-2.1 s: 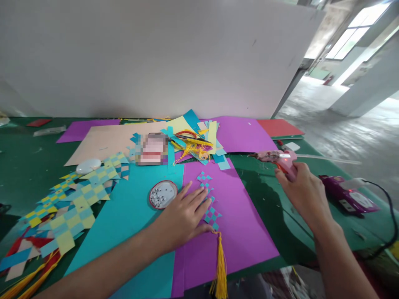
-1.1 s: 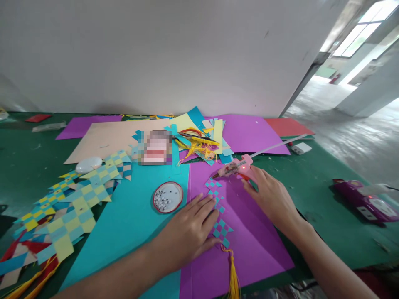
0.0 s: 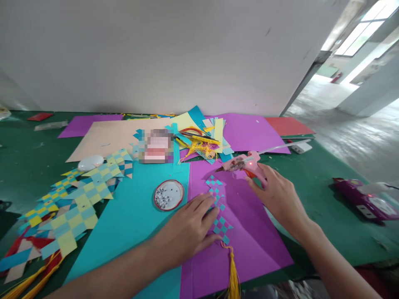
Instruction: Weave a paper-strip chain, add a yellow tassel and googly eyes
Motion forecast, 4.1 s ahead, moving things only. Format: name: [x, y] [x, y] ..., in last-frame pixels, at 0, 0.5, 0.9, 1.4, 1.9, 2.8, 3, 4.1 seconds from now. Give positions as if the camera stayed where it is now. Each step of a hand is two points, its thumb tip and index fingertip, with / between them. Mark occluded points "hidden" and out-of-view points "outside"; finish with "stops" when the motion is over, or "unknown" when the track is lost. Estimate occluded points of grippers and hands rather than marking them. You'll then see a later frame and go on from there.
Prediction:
pink hot glue gun: [249, 163] [246, 174] [246, 174] [246, 174] [252, 173] [248, 179] [248, 179] [253, 190]
left hand: [220, 238]/[221, 210] [222, 238]/[221, 213] [220, 237]/[220, 219] [221, 238]/[220, 219] [219, 236]/[218, 230] [221, 234]/[218, 222] stops
right hand: [247, 177]/[254, 166] [251, 189]/[251, 178] [251, 191]/[251, 179] [252, 191]/[252, 179] [257, 192]/[255, 182] [257, 196]/[256, 182] [259, 197]/[256, 183] [266, 209]/[257, 203]

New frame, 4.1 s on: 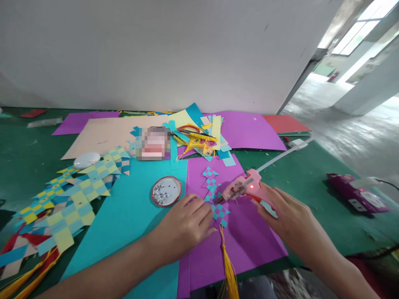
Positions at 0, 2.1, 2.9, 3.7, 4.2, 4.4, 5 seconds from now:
pink hot glue gun: [249, 185] [271, 171] stops
round red-rimmed dish of googly eyes: [166, 192] [166, 192] [168, 191] [194, 188] stops
teal and purple woven paper chain with yellow tassel: [216, 201] [208, 196] stops
left hand: [217, 227]/[214, 217] [216, 233]/[206, 240] [212, 242]/[197, 253] [190, 174]/[196, 178] stops
right hand: [261, 203]/[252, 198] [256, 176]/[260, 165] [176, 179]/[175, 181] [207, 174]/[202, 175] [204, 182]/[204, 187] [203, 181]/[204, 186] [207, 172]/[208, 177]

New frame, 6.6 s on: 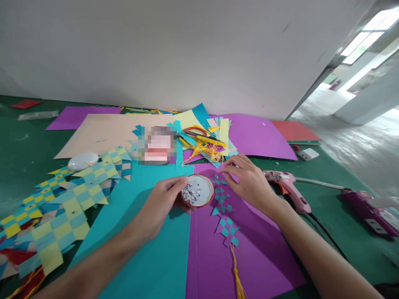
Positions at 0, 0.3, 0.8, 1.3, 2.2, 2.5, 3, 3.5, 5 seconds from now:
round red-rimmed dish of googly eyes: [198, 191] [202, 197] stops
left hand: [193, 180]/[197, 185] [197, 183]/[201, 185] [199, 184]/[204, 186] stops
right hand: [227, 173]/[220, 176] [219, 181]/[218, 184] [211, 201]/[207, 204] [208, 204]/[206, 209] [209, 197]/[205, 201] [213, 199]/[207, 202] [210, 201]/[209, 208] [213, 204]/[211, 209] [212, 198]/[209, 204]

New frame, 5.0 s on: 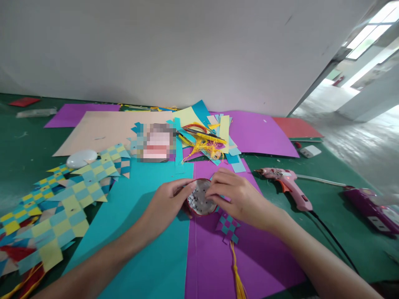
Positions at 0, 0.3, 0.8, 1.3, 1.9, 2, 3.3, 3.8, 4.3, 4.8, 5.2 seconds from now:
round red-rimmed dish of googly eyes: [202, 197] [201, 197] [202, 197] [197, 190] [197, 191] [197, 191] [199, 196] stops
small googly eye: hidden hidden [212, 194] [221, 184] [221, 183] [221, 183] hidden hidden hidden hidden hidden
left hand: [200, 181]/[205, 184] [201, 182]/[204, 185] [199, 182]/[203, 186] [193, 178]/[195, 182] [193, 178]/[196, 180] [193, 178]/[196, 181] [198, 181]/[202, 184] stops
right hand: [211, 196]/[209, 201] [212, 201]/[210, 204] [217, 193]/[216, 198] [226, 183]/[224, 186] [227, 183]/[224, 187] [228, 183]/[224, 188] [208, 205]/[204, 210] [209, 202]/[206, 207] [213, 199]/[210, 202] [211, 199]/[208, 204] [224, 190]/[224, 193]

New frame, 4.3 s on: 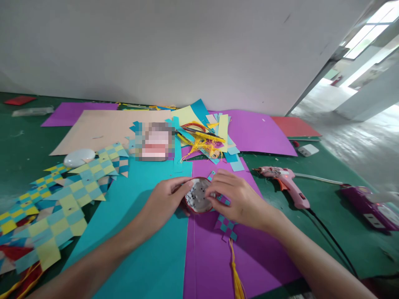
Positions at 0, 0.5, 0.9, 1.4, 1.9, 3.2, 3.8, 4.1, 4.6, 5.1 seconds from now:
small googly eye: hidden hidden hidden hidden hidden hidden hidden hidden [229, 203] [224, 211]
right hand: [211, 197]/[208, 201] [209, 197]/[206, 202] [222, 188]/[222, 191] [225, 195]/[224, 200] [230, 196]/[224, 201] [199, 207]/[199, 212] [200, 208]/[200, 213] [198, 208]/[196, 210] [234, 204]/[233, 210] [229, 212]/[229, 219]

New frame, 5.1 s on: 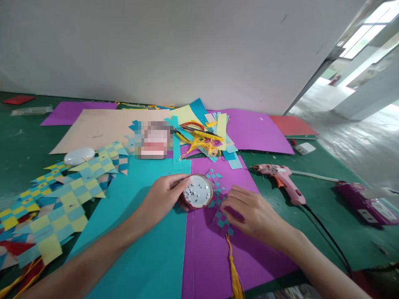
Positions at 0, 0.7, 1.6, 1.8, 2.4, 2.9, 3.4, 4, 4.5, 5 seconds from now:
round red-rimmed dish of googly eyes: [198, 191] [197, 191] [190, 186] [177, 192] [173, 206] stops
teal and purple woven paper chain with yellow tassel: [219, 202] [219, 202] [219, 202] [220, 198] [213, 201] [221, 229] [219, 232] [217, 238] [218, 244] [220, 252]
small googly eye: [211, 170] [211, 170] [211, 170] [211, 170] [193, 155] [224, 176] [223, 176] [221, 182] [226, 185] [233, 191]
small googly eye: hidden hidden [213, 179] [213, 179] [200, 169] [219, 191] [218, 191] [216, 195] [219, 197] [225, 201]
small googly eye: hidden hidden [217, 191] [217, 191] [206, 186] [217, 208] [215, 208] [213, 211] [215, 212] [219, 216]
small googly eye: [221, 207] [221, 210] [222, 207] [222, 207] [214, 205] [215, 230] [214, 232] [211, 235] [210, 236] [211, 240]
left hand: [194, 178]/[198, 181] [195, 178]/[198, 181] [186, 173]/[188, 179] [179, 172]/[179, 182] [209, 205]/[199, 219] [214, 222]/[194, 240] [212, 220]/[195, 242] [213, 222]/[193, 242] [216, 225]/[193, 244] [216, 231]/[195, 249]
right hand: [226, 208]/[226, 215] [232, 214]/[222, 213] [221, 227]/[231, 203] [219, 225]/[227, 207] [215, 235]/[222, 213] [220, 222]/[223, 228] [241, 232]/[232, 232] [227, 242]/[221, 249] [230, 244]/[216, 238] [230, 257]/[224, 264]

